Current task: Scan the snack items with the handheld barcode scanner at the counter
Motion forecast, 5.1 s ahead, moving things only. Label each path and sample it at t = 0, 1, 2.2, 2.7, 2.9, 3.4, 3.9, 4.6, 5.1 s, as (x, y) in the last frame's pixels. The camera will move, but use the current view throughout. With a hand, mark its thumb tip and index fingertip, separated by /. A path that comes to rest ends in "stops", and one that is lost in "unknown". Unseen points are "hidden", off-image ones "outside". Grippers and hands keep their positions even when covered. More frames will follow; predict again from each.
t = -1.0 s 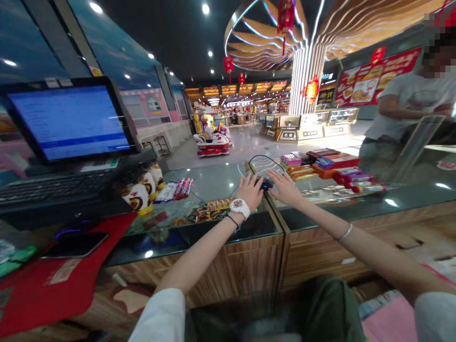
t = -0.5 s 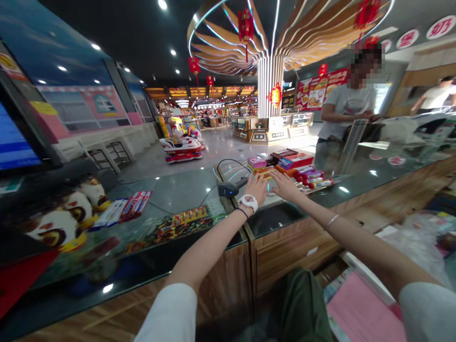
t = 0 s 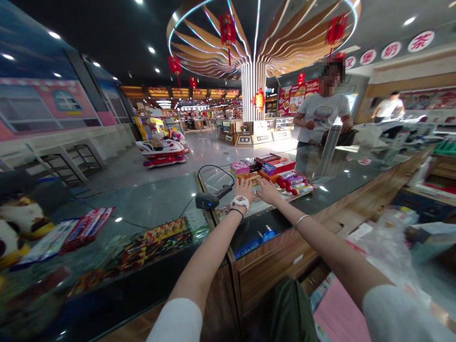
orange wrapped snack bar: hidden (254, 182) (209, 181) (180, 191) (181, 192) (186, 196) (184, 197) stops
left hand: (253, 191)/(251, 181) (251, 192)/(252, 188) (200, 188)/(209, 177) (170, 202)/(178, 191) (170, 203)/(178, 190) (173, 206)/(185, 193) (175, 206)/(184, 194) (172, 204)/(181, 195) (171, 204)/(181, 196)
right hand: (257, 191)/(256, 180) (260, 193)/(260, 184) (210, 186)/(206, 171) (184, 197)/(184, 179) (191, 187)/(194, 180) (191, 188)/(196, 189) (190, 187)/(195, 189) (190, 194)/(193, 186) (211, 189)/(203, 182)

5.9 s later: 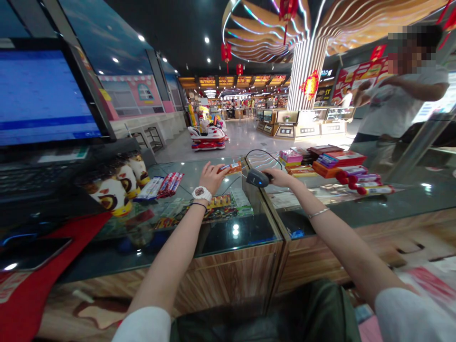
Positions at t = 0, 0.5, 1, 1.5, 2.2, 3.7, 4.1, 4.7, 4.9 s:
black handheld barcode scanner: (259, 178) (259, 159) (250, 170) (249, 170) (249, 176) (259, 183) stops
orange wrapped snack bar: (231, 168) (228, 166) (222, 167) (222, 167) (223, 166) (190, 185) (188, 192) (184, 197) (184, 197)
left hand: (223, 175)/(230, 169) (219, 175)/(226, 167) (215, 175)/(217, 170) (215, 176)/(218, 172) (216, 175)/(218, 170) (192, 192)/(188, 196) (193, 195)/(189, 197) (173, 201)/(178, 196) (175, 204)/(177, 195)
right hand: (268, 182)/(257, 175) (259, 172)/(256, 161) (252, 181)/(249, 173) (252, 181)/(249, 172) (259, 182)/(249, 173) (208, 200)/(194, 188) (203, 204)/(190, 193) (184, 216)/(181, 201) (179, 223)/(180, 207)

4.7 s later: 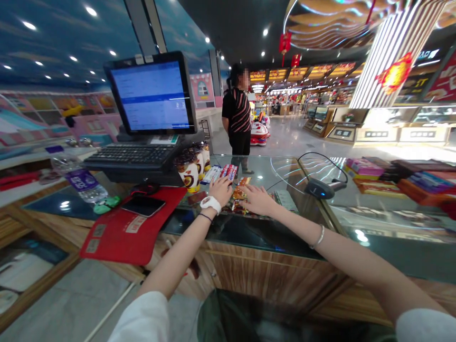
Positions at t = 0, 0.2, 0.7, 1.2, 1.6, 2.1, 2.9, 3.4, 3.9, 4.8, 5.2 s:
orange wrapped snack bar: (242, 186) (242, 186) (238, 177) (237, 176) (238, 175) (238, 170) stops
orange wrapped snack bar: hidden hidden hidden hidden hidden hidden hidden hidden (380, 192) (382, 185) (359, 175)
left hand: (231, 186)/(234, 183) (231, 189)/(233, 181) (232, 187)/(233, 181) (230, 187)/(231, 180) (231, 187)/(231, 177) (265, 189)/(265, 177) (365, 203)/(370, 189) (375, 192)/(378, 181) (377, 191)/(377, 181) (378, 191)/(376, 188) (350, 179)/(351, 176)
right hand: (240, 202)/(238, 188) (235, 207)/(236, 193) (239, 188)/(237, 180) (236, 188)/(236, 178) (237, 190)/(237, 176) (272, 192)/(268, 172) (373, 203)/(371, 182) (387, 196)/(390, 181) (388, 196)/(389, 183) (391, 194)/(395, 178) (363, 182)/(362, 163)

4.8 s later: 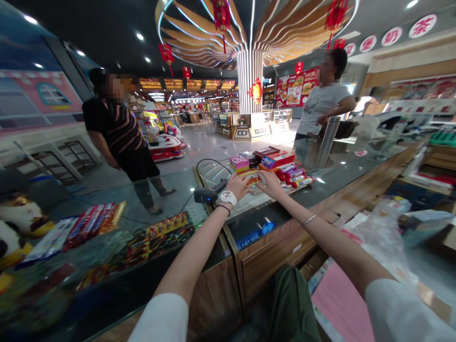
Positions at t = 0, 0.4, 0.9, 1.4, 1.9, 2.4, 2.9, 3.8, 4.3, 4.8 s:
black handheld barcode scanner: (207, 196) (207, 196) (207, 196) (207, 196) (207, 196) (207, 196) (207, 196) (207, 196) (209, 199) (197, 185)
orange wrapped snack bar: (252, 180) (233, 179) (191, 185) (185, 190) (184, 192) (182, 191) (180, 191) (181, 189) (179, 191) (173, 190)
left hand: (250, 186)/(249, 184) (228, 185)/(229, 182) (185, 192)/(190, 186) (176, 199)/(183, 192) (174, 200)/(185, 190) (173, 200)/(181, 190) (173, 200)/(180, 190) (174, 201)/(181, 194) (171, 201)/(178, 194) (166, 201)/(171, 194)
right hand: (258, 184)/(256, 172) (237, 184)/(231, 170) (193, 187)/(186, 180) (187, 191)/(184, 176) (189, 182)/(194, 184) (188, 181)/(190, 184) (187, 188)/(193, 186) (228, 187)/(212, 180) (223, 197)/(209, 194) (206, 195)/(201, 182)

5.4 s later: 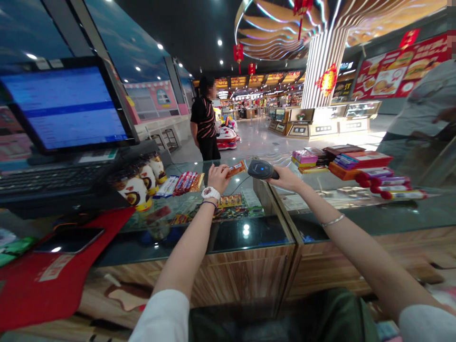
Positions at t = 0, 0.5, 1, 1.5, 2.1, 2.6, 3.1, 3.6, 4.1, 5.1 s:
black handheld barcode scanner: (263, 170) (263, 171) (263, 172) (270, 180) stops
orange wrapped snack bar: (236, 169) (236, 170) (236, 169) (238, 170) (243, 169) (222, 174) (213, 179) (207, 184) (206, 185) (205, 179)
left hand: (229, 177)/(232, 173) (229, 177)/(231, 174) (230, 177)/(232, 174) (233, 177)/(234, 174) (240, 178)/(240, 172) (223, 183)/(218, 180) (212, 191)/(214, 178) (199, 190)/(204, 185) (198, 193)/(203, 189) (198, 194)/(203, 186)
right hand: (265, 180)/(264, 174) (266, 180)/(265, 175) (269, 183)/(263, 169) (279, 183)/(269, 177) (276, 175)/(264, 169) (234, 195)/(220, 179) (217, 196)/(211, 174) (204, 194)/(208, 181) (204, 194)/(206, 183) (202, 198)/(204, 182)

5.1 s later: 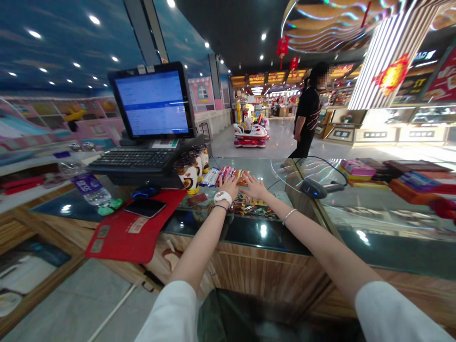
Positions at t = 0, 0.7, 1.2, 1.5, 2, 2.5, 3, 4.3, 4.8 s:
orange wrapped snack bar: hidden hidden hidden hidden hidden hidden (377, 196) (377, 192) (329, 167)
left hand: (236, 185)/(241, 179) (302, 194)/(307, 182) (351, 198)/(357, 186) (360, 192)/(362, 180) (362, 184)/(361, 172) (360, 185)/(362, 175) (365, 202)/(371, 194) (356, 193)/(371, 188) (310, 170)/(325, 163)
right hand: (239, 190)/(242, 175) (312, 192)/(309, 174) (358, 198)/(359, 181) (365, 193)/(370, 178) (365, 187)/(369, 173) (365, 188)/(366, 177) (390, 209)/(376, 195) (387, 201)/(384, 187) (332, 172)/(330, 161)

